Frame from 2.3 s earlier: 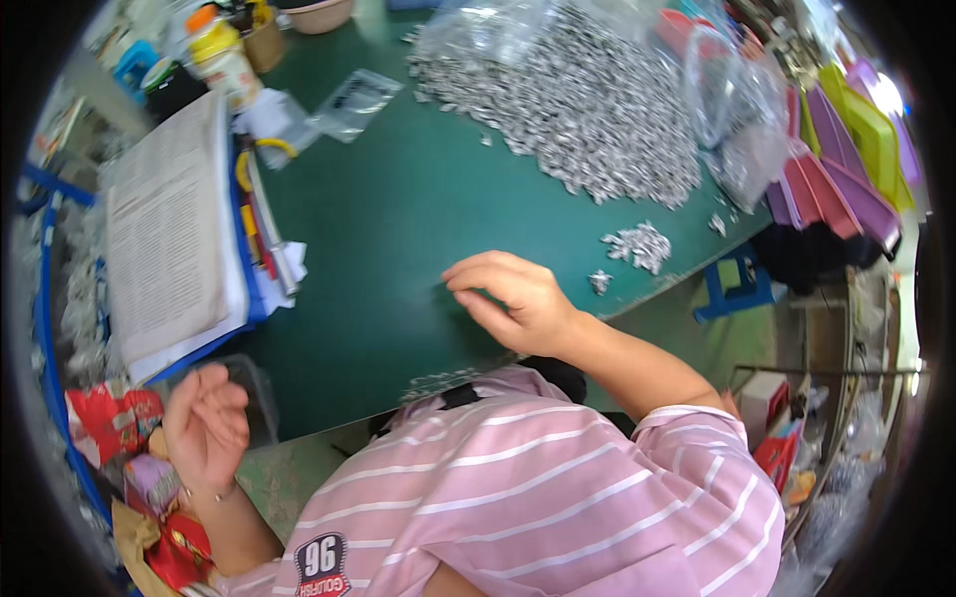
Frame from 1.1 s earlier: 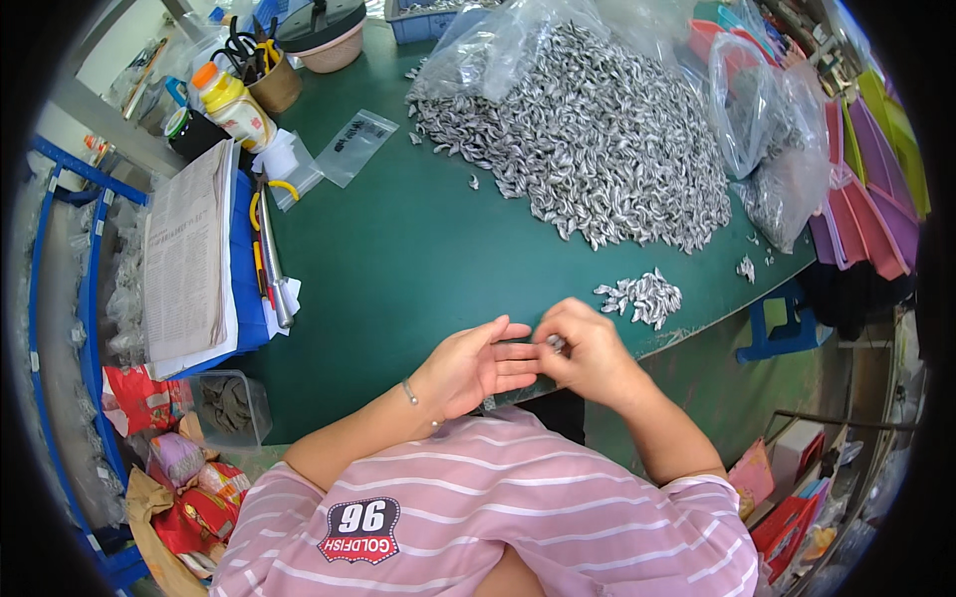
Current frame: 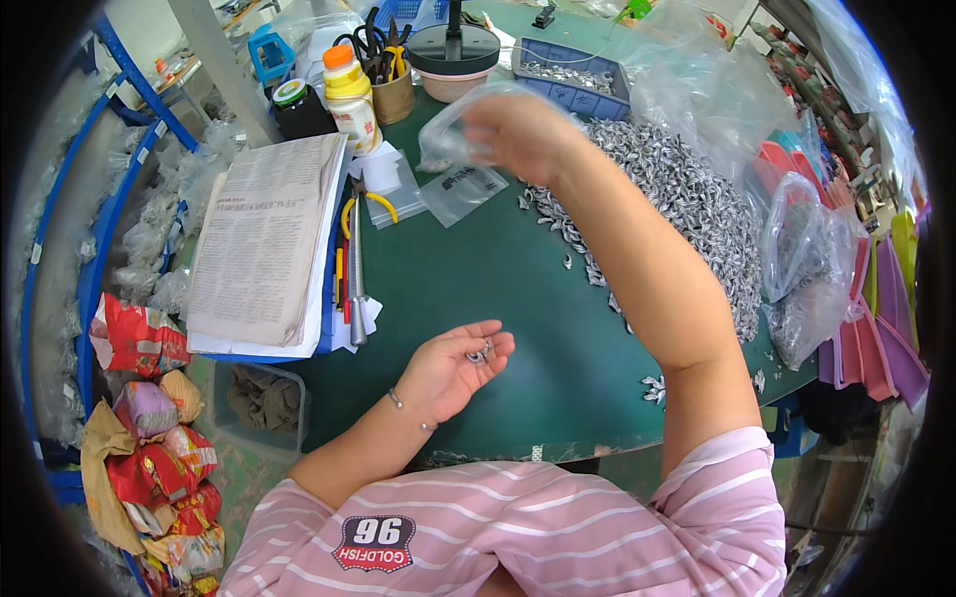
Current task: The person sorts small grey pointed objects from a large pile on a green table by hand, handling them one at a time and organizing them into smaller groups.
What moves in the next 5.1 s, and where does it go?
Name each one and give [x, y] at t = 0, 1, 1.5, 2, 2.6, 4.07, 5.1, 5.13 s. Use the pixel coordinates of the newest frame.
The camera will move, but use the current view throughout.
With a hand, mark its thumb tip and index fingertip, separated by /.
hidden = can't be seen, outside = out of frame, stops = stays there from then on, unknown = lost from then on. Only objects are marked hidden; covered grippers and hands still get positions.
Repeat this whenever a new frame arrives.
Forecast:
clear plastic bag with a few grey pieces: [466, 128] [469, 189] stops
handful of grey pointed pieces: [654, 390] [654, 390] [642, 383] [730, 311] [789, 246] hidden hidden hidden
large batch of grey pointed pieces: hidden hidden hidden hidden hidden [559, 312] [512, 344] [510, 341]
left hand: [480, 341]/[495, 327] [434, 146]/[418, 121] [607, 359]/[626, 343] [576, 365]/[582, 336] [563, 356]/[571, 351] [586, 341]/[594, 302] [517, 385]/[517, 331] [511, 379]/[511, 326]
right hand: [464, 105]/[461, 112] [691, 330]/[687, 321] [621, 383]/[645, 359] [583, 371]/[592, 360] [795, 223]/[788, 223] [563, 358]/[595, 310] [517, 402]/[519, 358] [524, 392]/[527, 350]

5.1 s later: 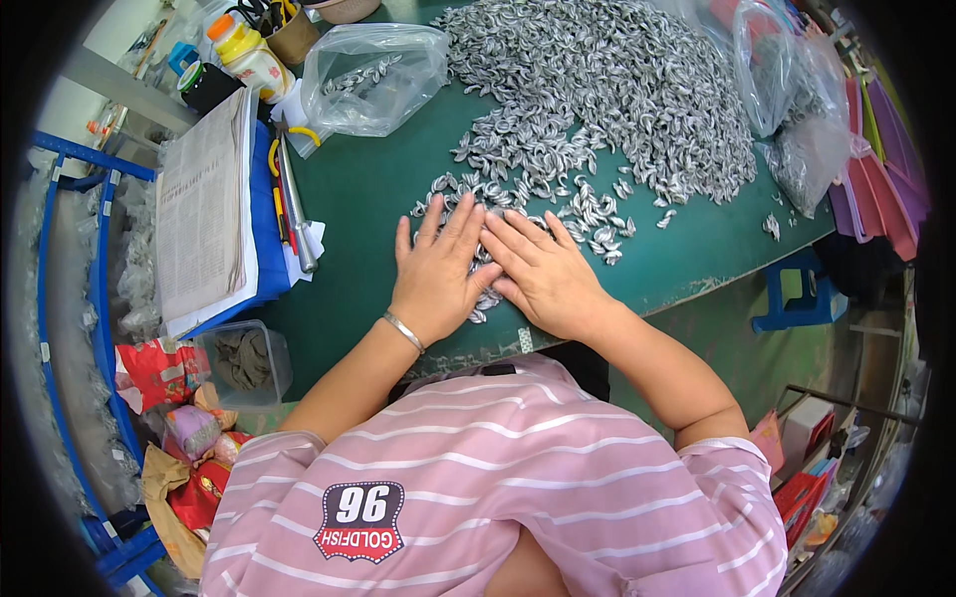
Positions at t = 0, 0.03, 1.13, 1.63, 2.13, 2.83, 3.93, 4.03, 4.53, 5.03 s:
large batch of grey pointed pieces: [490, 231] [486, 228] hidden [522, 232] [488, 222] stops
right hand: [496, 286]/[484, 236] [501, 274]/[491, 226] [573, 199]/[567, 188] [656, 239]/[650, 218] [582, 287]/[571, 263] [534, 299]/[521, 288] [507, 245]/[493, 229] [501, 245]/[492, 232] [491, 192]/[479, 181] [471, 194]/[466, 188]

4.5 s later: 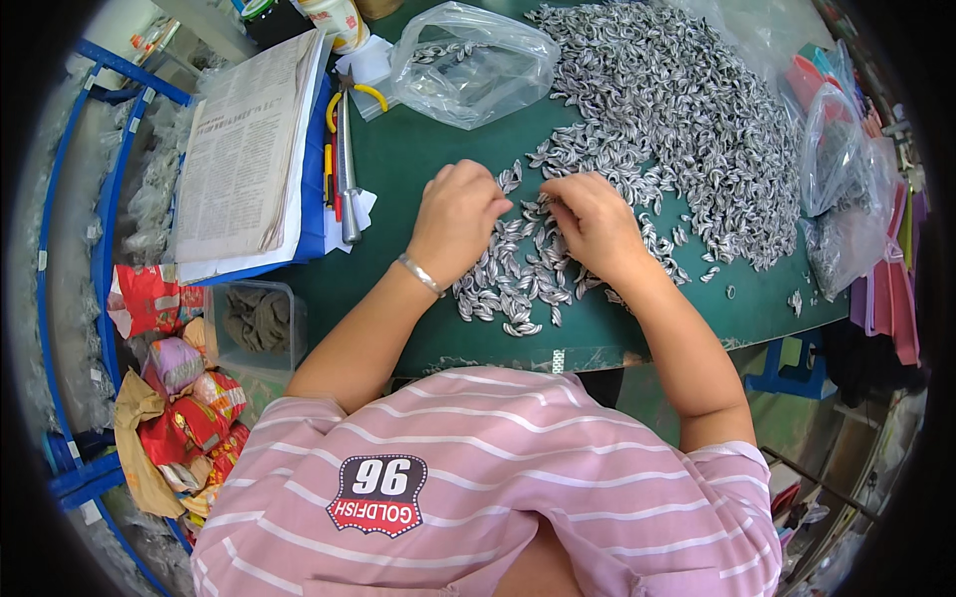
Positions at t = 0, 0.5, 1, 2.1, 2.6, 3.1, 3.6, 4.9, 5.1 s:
left hand: [503, 202]/[497, 195] [471, 185]/[471, 173] [464, 201]/[455, 183] [455, 215]/[460, 205] [465, 200]/[468, 186] [450, 229]/[453, 207] [442, 252]/[440, 236] [456, 285]/[467, 273] [458, 288]/[463, 271]
right hand: [553, 207]/[545, 193] [533, 204]/[530, 197] [489, 205]/[477, 185] [522, 196]/[511, 188] [511, 231]/[497, 222] [509, 250]/[497, 227] [481, 258]/[470, 247] [486, 293]/[475, 280] [489, 292]/[479, 277]

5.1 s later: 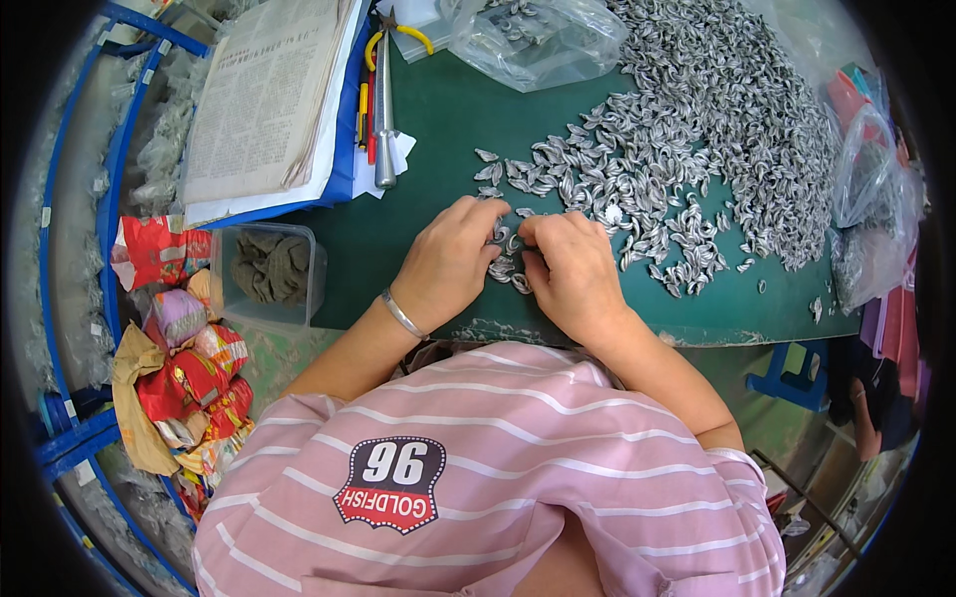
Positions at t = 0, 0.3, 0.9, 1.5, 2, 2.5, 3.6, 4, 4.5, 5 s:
left hand: [494, 247]/[503, 229] [495, 239]/[500, 226] [498, 227]/[510, 221] [495, 214]/[507, 203] [511, 44]/[525, 48] [518, 299]/[526, 284] [543, 319]/[553, 307] [547, 307]/[566, 292] [553, 299]/[559, 294] [534, 289]/[544, 277]
right hand: [529, 254]/[522, 236] [517, 255]/[510, 237] [544, 232]/[543, 217] [533, 242]/[534, 237] [643, 234]/[639, 223] [602, 308]/[603, 296] [588, 329]/[591, 319] [604, 319]/[607, 305] [600, 314]/[600, 304] [585, 313]/[582, 303]

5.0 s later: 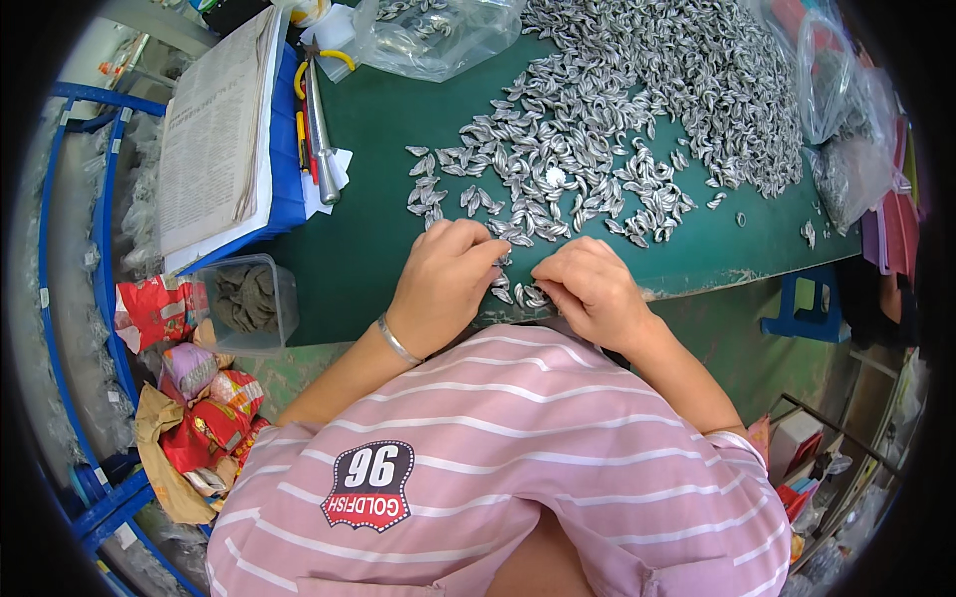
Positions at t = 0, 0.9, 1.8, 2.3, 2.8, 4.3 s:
left hand: [493, 269]/[499, 255] [495, 270]/[499, 256] [498, 245]/[504, 229] [501, 263]/[499, 253] [478, 258]/[476, 242] [508, 244]/[514, 228]
right hand: [552, 283]/[543, 273] [568, 264]/[563, 256] [573, 275]/[572, 266] [561, 250]/[560, 242] stops

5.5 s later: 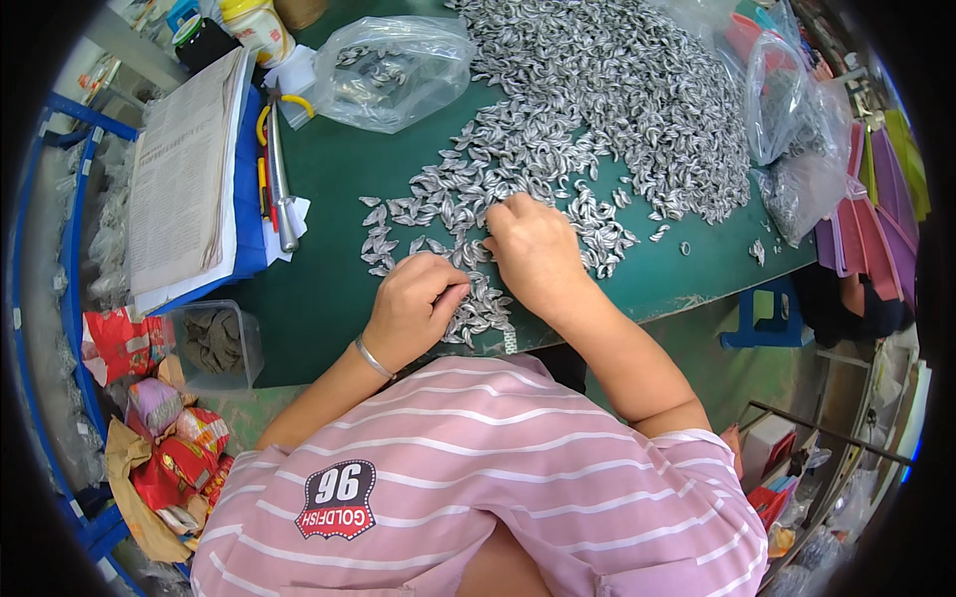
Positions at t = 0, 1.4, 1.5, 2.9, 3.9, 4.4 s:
left hand: [462, 288]/[462, 282] [465, 335]/[462, 286] [465, 334]/[462, 286] [465, 319]/[461, 285] [505, 297]/[515, 273] [485, 248]/[508, 255]
right hand: [496, 238]/[499, 226] [573, 294]/[564, 278] [562, 302]/[551, 287] [547, 274]/[545, 264] [537, 279]/[531, 266] [562, 198]/[560, 190]

